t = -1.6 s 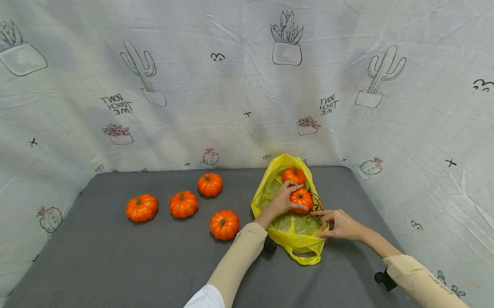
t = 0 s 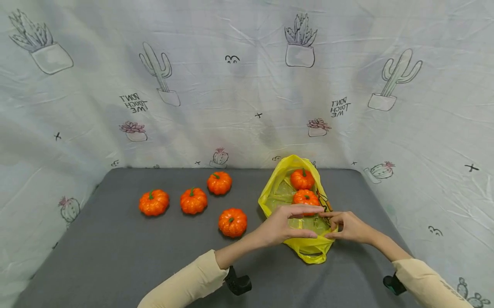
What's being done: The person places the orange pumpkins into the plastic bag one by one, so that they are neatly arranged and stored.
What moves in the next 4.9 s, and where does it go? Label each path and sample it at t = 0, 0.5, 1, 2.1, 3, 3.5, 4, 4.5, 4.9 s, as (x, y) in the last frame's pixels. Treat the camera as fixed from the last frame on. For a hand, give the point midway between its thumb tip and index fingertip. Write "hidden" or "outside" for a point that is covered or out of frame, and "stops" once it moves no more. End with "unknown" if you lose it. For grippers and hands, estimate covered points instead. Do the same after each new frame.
left hand: (319, 225) (319, 254) (305, 295) (269, 298) (235, 262) (225, 235) (228, 224) (229, 224) (232, 226)

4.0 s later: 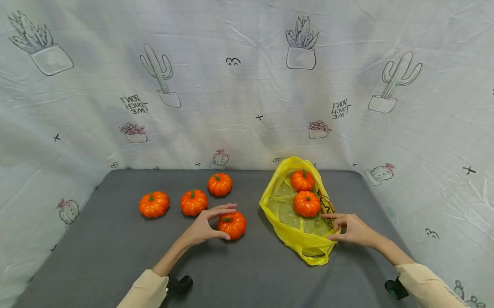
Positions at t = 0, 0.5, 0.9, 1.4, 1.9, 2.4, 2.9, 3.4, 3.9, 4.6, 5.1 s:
small orange pumpkin: (232, 224) (232, 224) (232, 224) (234, 222) (236, 216) (234, 212) (240, 217) (248, 228) (255, 238) (268, 255) (281, 272)
left hand: (229, 226) (230, 226) (233, 227) (240, 226) (243, 220) (240, 211) (247, 218) (258, 233) (265, 244) (278, 267) (288, 285)

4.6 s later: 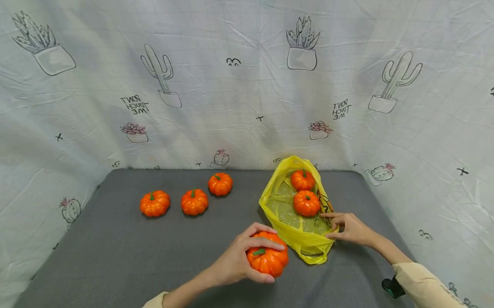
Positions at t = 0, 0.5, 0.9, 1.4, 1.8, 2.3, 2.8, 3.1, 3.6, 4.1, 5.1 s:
small orange pumpkin: (267, 255) (280, 271) (288, 282) (300, 283) (305, 271) (313, 261) (312, 253) (311, 244) (310, 227) (312, 221) (311, 213)
left hand: (277, 266) (287, 284) (297, 294) (307, 296) (312, 283) (320, 272) (319, 263) (318, 255) (319, 234) (320, 228) (318, 218)

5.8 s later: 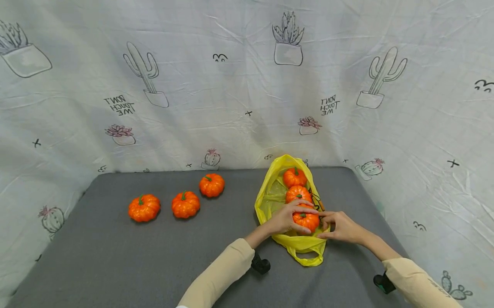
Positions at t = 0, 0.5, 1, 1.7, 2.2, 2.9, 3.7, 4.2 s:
small orange pumpkin: (306, 219) (309, 224) (309, 224) (309, 225) (310, 225) (309, 223) (312, 223) (315, 223)
right hand: (322, 237) (322, 237) (322, 237) (322, 238) (322, 238) (328, 236) (332, 231) (332, 231)

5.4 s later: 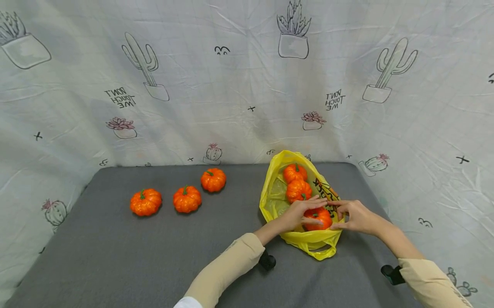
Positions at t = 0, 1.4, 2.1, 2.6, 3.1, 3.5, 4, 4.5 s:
left hand: (324, 215) (295, 183) (231, 186) (201, 193) (165, 204) (130, 202) (104, 207) (95, 196)

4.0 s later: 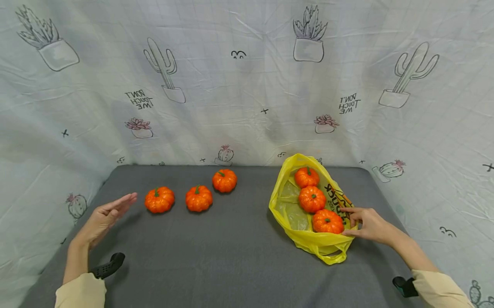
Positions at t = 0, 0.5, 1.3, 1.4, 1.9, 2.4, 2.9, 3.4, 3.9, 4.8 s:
small orange pumpkin: (160, 200) (160, 200) (160, 200) (160, 200) (160, 200) (160, 200) (160, 200) (162, 200) (161, 192) (176, 192)
left hand: (122, 203) (114, 192) (132, 191) (135, 191) (144, 189) (148, 189) (153, 191) (162, 196) (160, 187) (179, 189)

